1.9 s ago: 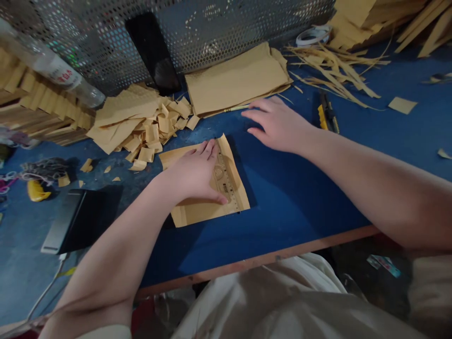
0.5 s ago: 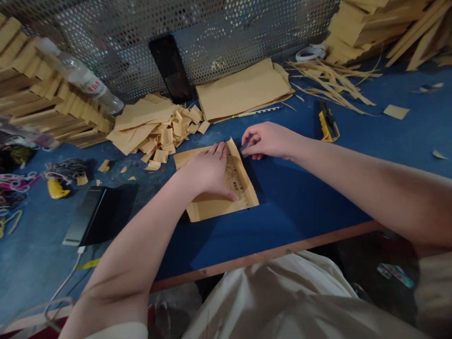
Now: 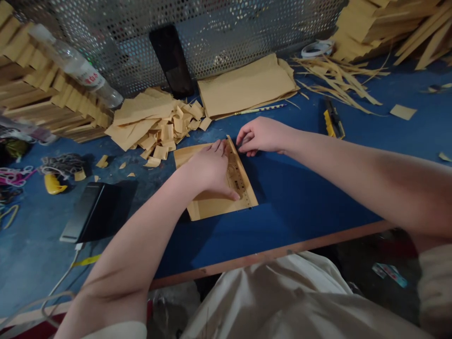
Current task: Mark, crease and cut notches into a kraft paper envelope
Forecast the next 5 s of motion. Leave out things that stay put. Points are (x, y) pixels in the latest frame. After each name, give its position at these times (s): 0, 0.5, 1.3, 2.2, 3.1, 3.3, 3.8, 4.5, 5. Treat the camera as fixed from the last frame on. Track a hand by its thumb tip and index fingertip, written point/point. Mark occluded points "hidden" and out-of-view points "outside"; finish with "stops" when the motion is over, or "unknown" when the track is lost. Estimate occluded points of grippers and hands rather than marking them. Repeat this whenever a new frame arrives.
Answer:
clear plastic ruler: (235, 176) (235, 176) (235, 176) (235, 176) (235, 176) (235, 176) (235, 176) (230, 193) (225, 219)
small clear plastic piece: (242, 144) (234, 139) hidden hidden hidden hidden hidden (268, 169) (268, 169)
left hand: (237, 201)/(227, 145) (237, 201)/(230, 147) (240, 201)/(231, 154) (239, 200)/(228, 163) unknown
right hand: (232, 156)/(238, 147) (226, 145)/(232, 137) (230, 137)/(229, 129) (233, 138)/(232, 140) (243, 163)/(240, 166) (244, 169)/(243, 173) (250, 192)/(251, 198) (247, 209)/(241, 205) (250, 268)/(255, 271)

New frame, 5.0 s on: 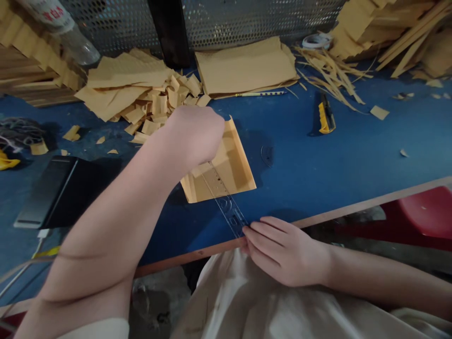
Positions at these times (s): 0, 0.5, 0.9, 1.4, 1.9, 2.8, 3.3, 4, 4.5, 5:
clear plastic ruler: (224, 201) (254, 152) (236, 155) (235, 155) (235, 158) (233, 159) (233, 159) (233, 159) (232, 159) (226, 161)
left hand: (207, 148)/(207, 142) (222, 142)/(235, 109) (222, 143)/(228, 129) (229, 155)/(223, 129) (231, 166)/(226, 132) (230, 169)/(222, 141) (231, 170)/(222, 140) (233, 169)/(223, 139) (227, 166)/(221, 137) (225, 172)/(216, 138)
right hand: (249, 246)/(252, 250) (269, 183)/(267, 193) (249, 189)/(243, 188) (237, 194)/(234, 181) (254, 167)/(249, 159) (241, 154)/(237, 138) (236, 148)/(235, 131) (231, 124)/(229, 123) (244, 160)/(239, 168) (263, 179)/(257, 184)

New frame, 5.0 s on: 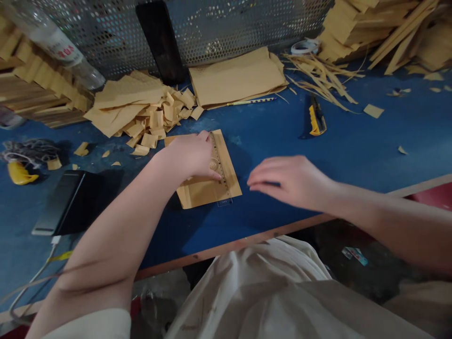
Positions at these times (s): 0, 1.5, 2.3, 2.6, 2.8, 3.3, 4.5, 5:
right hand: (250, 184)/(247, 190) (239, 169)/(238, 167) (233, 190)/(230, 168) (232, 191)/(228, 167) (232, 191)/(228, 168) (233, 190)/(228, 167) (232, 187)/(227, 167) (233, 179)/(227, 165)

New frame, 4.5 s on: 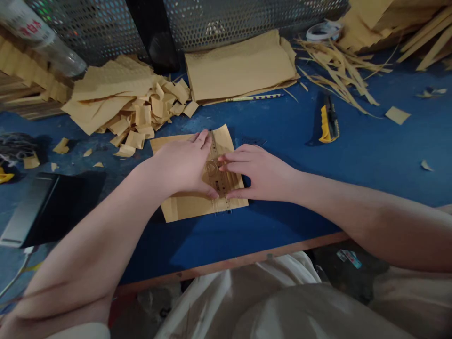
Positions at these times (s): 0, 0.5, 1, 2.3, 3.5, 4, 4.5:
kraft paper envelope sheet: (200, 175) (200, 175) (200, 175) (195, 177) (196, 177) (193, 177) (191, 177)
small clear plastic piece: hidden hidden hidden (228, 148) hidden hidden (221, 157)
left hand: (214, 197)/(214, 136) (216, 197)/(212, 134) (215, 198)/(212, 135) (215, 199)/(214, 140) (218, 200)/(211, 147) (217, 198)/(209, 161) (216, 198)/(210, 157)
right hand: (224, 199)/(221, 174) (226, 190)/(220, 172) (230, 183)/(222, 173) (221, 151)/(226, 145) (215, 127)/(210, 119) (218, 139)/(217, 131) (223, 162)/(223, 155)

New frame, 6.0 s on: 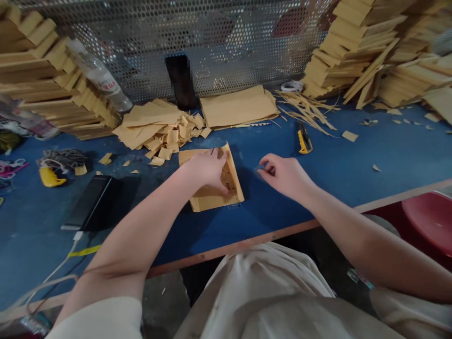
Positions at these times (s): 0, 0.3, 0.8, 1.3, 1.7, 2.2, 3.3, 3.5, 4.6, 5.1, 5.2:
clear plastic ruler: (228, 178) (232, 187) (233, 208) (267, 176) (235, 170) (229, 170) (229, 171) (230, 170) (226, 173) stops
left hand: (228, 198)/(229, 150) (227, 203)/(235, 157) (219, 182)/(231, 155) (219, 172)/(228, 139) (219, 172)/(230, 148) (220, 172)/(225, 151) (223, 175)/(226, 148) (222, 177)/(224, 144) (222, 177)/(220, 153) (219, 179)/(218, 157) (220, 180)/(218, 157)
right hand: (259, 172)/(260, 169) (255, 192)/(249, 187) (251, 249)/(242, 243) (292, 201)/(294, 217) (248, 198)/(250, 204) (236, 200)/(234, 197) (233, 203)/(231, 198) (233, 200)/(228, 192) (231, 198)/(226, 186) (230, 200)/(224, 177) (230, 200)/(224, 177)

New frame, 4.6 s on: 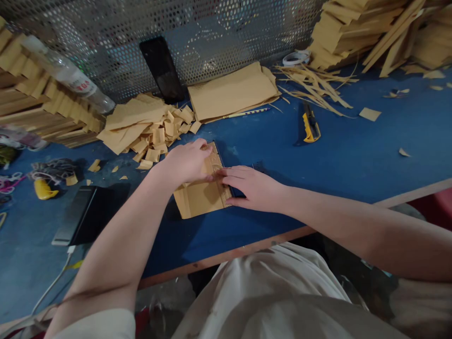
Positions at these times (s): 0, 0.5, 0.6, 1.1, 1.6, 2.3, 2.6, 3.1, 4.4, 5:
small clear plastic piece: (259, 169) (259, 169) (259, 169) (259, 169) (259, 169) (259, 169) (259, 169) (268, 171) (237, 183) (232, 170)
left hand: (214, 177)/(212, 150) (211, 181)/(210, 154) (212, 181)/(210, 154) (212, 180)/(212, 150) (215, 183)/(213, 149) (220, 195)/(214, 148) stops
right hand: (224, 202)/(218, 188) (224, 203)/(216, 178) (224, 203)/(216, 178) (221, 202)/(215, 180) (220, 202)/(216, 179) (223, 190)/(215, 180) (250, 170)/(247, 156) (257, 172)/(259, 162) (234, 189)/(241, 187) (230, 176)/(236, 172)

